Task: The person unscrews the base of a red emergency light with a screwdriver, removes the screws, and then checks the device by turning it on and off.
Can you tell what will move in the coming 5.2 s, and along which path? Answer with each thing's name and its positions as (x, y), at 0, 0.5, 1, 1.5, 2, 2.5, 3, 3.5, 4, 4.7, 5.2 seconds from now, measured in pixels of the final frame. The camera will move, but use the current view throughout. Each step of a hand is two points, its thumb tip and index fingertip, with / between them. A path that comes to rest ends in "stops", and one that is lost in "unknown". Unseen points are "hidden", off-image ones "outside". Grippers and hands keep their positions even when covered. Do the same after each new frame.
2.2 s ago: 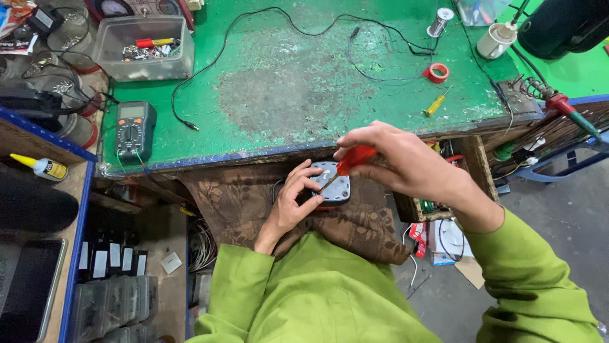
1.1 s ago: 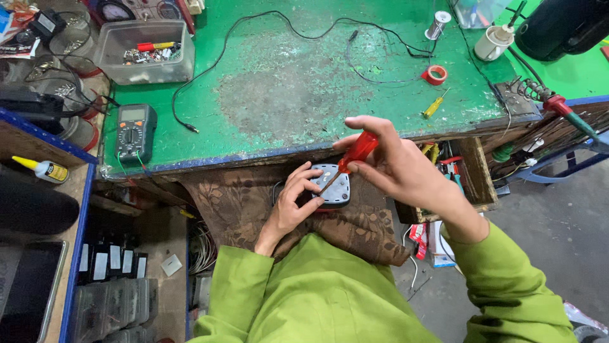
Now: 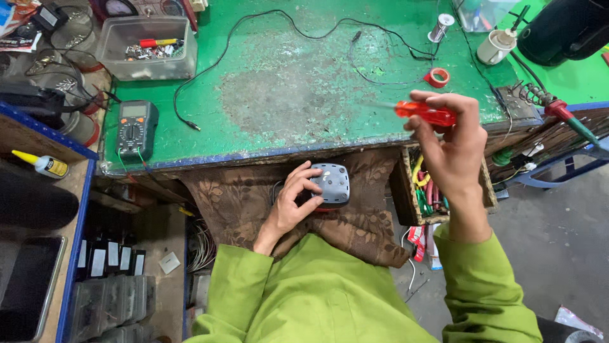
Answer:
red emergency lantern: (329, 185) (329, 184) (330, 184) (322, 188) (326, 182) (327, 156) (313, 166) (310, 161) (298, 169) stops
left hand: (322, 200)/(319, 191) (322, 200)/(319, 191) (323, 199)/(321, 191) (314, 196)/(311, 178) (340, 269)/(357, 261) (340, 216)/(307, 157) (314, 202)/(285, 148) (326, 198)/(284, 146) (293, 190)/(288, 160) (303, 190)/(279, 156) (299, 186)/(279, 154)
right hand: (412, 117)/(433, 101) (405, 130)/(401, 127) (366, 149)/(363, 132) (322, 220)/(310, 161) (337, 208)/(356, 145) (384, 164)/(350, 151) (358, 171)/(321, 174) (351, 179)/(331, 166) (303, 218)/(336, 177) (303, 215)/(322, 179) (304, 214)/(328, 174)

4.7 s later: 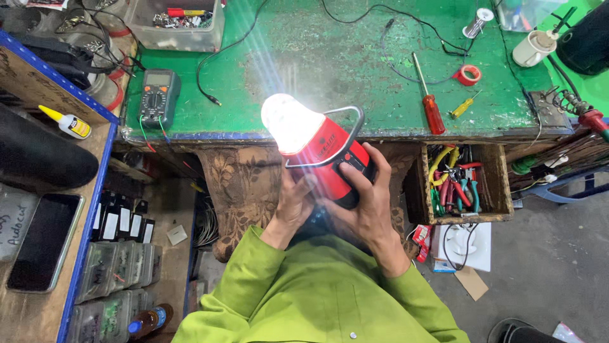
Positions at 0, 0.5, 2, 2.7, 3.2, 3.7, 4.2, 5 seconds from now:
red emergency lantern: (320, 151) (322, 149) (300, 159) (290, 107) (291, 80) stops
red-handled screwdriver: (427, 97) (427, 97) (427, 97) (427, 97) (427, 97) (430, 93) (482, 92) (496, 97)
left hand: (323, 175)/(301, 139) (320, 171)/(301, 136) (280, 182)/(299, 165) (305, 128)/(265, 83) (305, 100)/(267, 48) (313, 105)/(265, 56) (313, 109)/(264, 61) (310, 105)/(267, 66)
right hand: (321, 200)/(346, 166) (321, 199)/(352, 161) (309, 221)/(359, 170) (320, 187)/(346, 142) (329, 181)/(337, 152) (419, 116)/(430, 98) (481, 109)/(485, 96) (359, 28)/(354, 9)

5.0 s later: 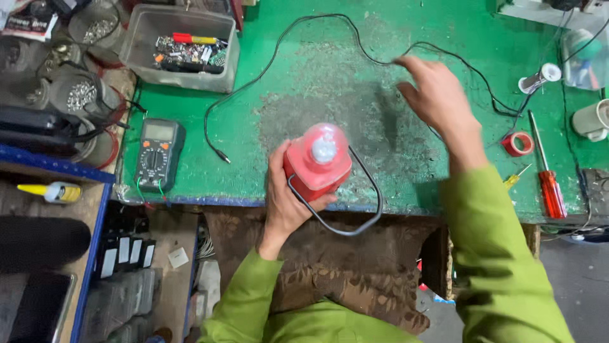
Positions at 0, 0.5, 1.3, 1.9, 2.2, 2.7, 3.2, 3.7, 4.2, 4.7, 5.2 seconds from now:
red emergency lantern: (319, 164) (308, 165) (311, 164) (301, 127) (306, 126) (311, 128) (311, 128) (318, 132) (313, 130) (318, 135) (317, 134)
black cable with barrel plug: (328, 15) outside hidden hidden hidden hidden hidden hidden hidden hidden hidden
thin blue charging wire with black plug: (433, 131) (433, 131) (433, 131) (383, 148) (350, 172) (346, 179) (343, 174) (369, 185) (363, 187) (363, 187) (358, 185)
left hand: (334, 199)/(287, 143) (329, 198)/(280, 146) (330, 199)/(278, 148) (325, 158)/(272, 116) (330, 155)/(274, 113) (334, 163)/(278, 118) (334, 161)/(279, 116) (334, 170)/(282, 119) (332, 164)/(281, 112) (342, 163)/(275, 119) (341, 170)/(271, 119)
right hand: (401, 85)/(397, 59) (408, 12)/(410, 10) (442, 65)/(452, 47) (373, 154)/(376, 142) (345, 176)/(349, 166) (337, 176)/(343, 170) (335, 172)/(339, 165) (368, 191)/(374, 182) (383, 195)/(384, 188) (370, 194)/(370, 187) (349, 185)/(356, 177)

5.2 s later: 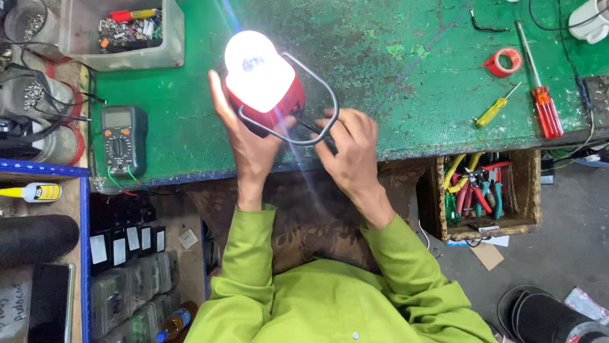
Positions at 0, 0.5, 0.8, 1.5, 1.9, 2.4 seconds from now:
thin blue charging wire with black plug: (324, 133) (327, 134) (314, 130) (312, 128) (329, 131) (329, 131)
left hand: (298, 119)/(211, 76) (292, 116)/(221, 73) (291, 118)/(220, 73) (293, 118)/(220, 73) (299, 121)/(213, 79) (287, 108)/(222, 63)
right hand: (313, 134)/(318, 124) (320, 135)/(329, 134) (307, 131)/(317, 130) (301, 127)/(311, 127) (314, 137)/(327, 112) (369, 154)/(373, 140)

